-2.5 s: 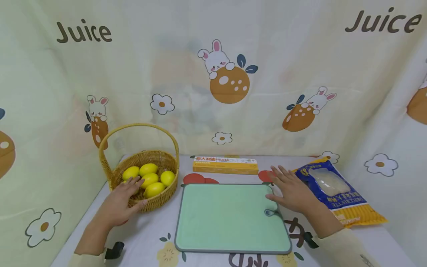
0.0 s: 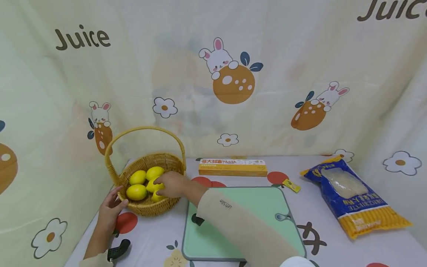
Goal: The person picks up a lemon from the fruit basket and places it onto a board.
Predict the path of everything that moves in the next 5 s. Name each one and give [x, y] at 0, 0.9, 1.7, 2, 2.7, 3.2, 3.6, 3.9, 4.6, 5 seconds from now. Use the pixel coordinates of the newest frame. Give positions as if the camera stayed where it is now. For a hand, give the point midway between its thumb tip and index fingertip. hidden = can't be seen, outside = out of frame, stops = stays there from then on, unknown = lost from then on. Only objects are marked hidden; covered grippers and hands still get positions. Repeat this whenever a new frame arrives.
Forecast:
yellow lemon: [158, 194] [158, 194] [158, 187] [162, 187] [178, 186] [188, 189] [195, 192] [199, 193] stops
right hand: [164, 188] [168, 189] [167, 184] [170, 185] [185, 184] [194, 187] [201, 190] [204, 190] stops

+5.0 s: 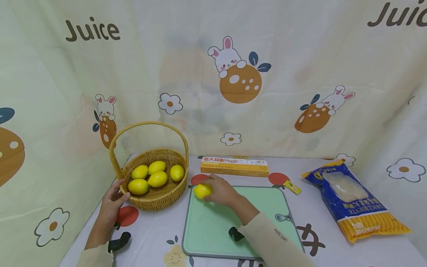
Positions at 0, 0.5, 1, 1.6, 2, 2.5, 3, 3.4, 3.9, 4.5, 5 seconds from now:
yellow lemon: [177, 173] [177, 173] [177, 173] [177, 173] [177, 173] [173, 174] hidden hidden hidden hidden [165, 177]
right hand: [208, 190] [207, 189] [207, 189] [198, 181] [183, 178] [175, 175] [172, 171] [177, 172] [175, 174] [175, 177] [173, 173]

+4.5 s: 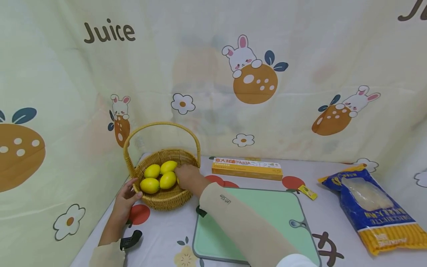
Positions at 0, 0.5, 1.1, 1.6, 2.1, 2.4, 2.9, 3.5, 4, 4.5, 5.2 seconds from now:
yellow lemon: hidden [177, 177] [179, 176] [183, 176] [190, 176] [195, 177] [204, 179] [219, 182] [230, 185] [239, 189] [244, 194]
right hand: [187, 177] [184, 173] [187, 174] [192, 174] [198, 175] [203, 176] [211, 179] [225, 181] [237, 184] [244, 189] [249, 193]

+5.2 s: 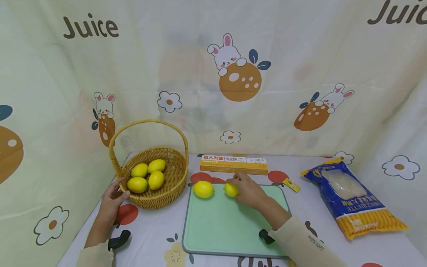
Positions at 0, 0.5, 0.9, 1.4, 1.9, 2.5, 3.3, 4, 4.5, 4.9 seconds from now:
right hand: [237, 188] [236, 189] [236, 188] [236, 188] [235, 188] [234, 188] [234, 191] [233, 189] [225, 184] [208, 178]

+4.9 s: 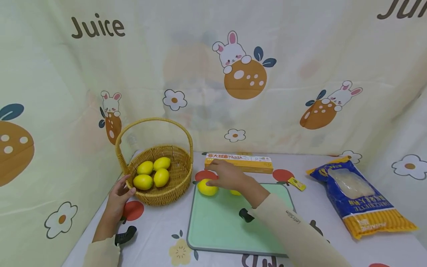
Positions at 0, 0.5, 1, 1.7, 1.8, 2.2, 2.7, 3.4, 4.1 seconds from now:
right hand: [213, 176] [196, 168] [183, 170] [173, 177] stops

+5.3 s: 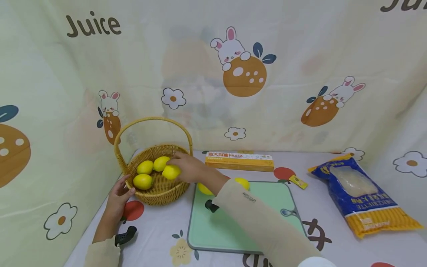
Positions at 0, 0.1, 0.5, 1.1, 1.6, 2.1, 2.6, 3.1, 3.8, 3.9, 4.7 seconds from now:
yellow lemon: [171, 172] [172, 172] [180, 172] [197, 171] [211, 170] [226, 172] [240, 173] [250, 175] [263, 179] [264, 180] [272, 188]
right hand: [179, 170] [180, 170] [187, 171] [203, 171] [217, 170] [232, 173] [245, 174] [254, 175] [265, 179] [267, 179] [277, 187]

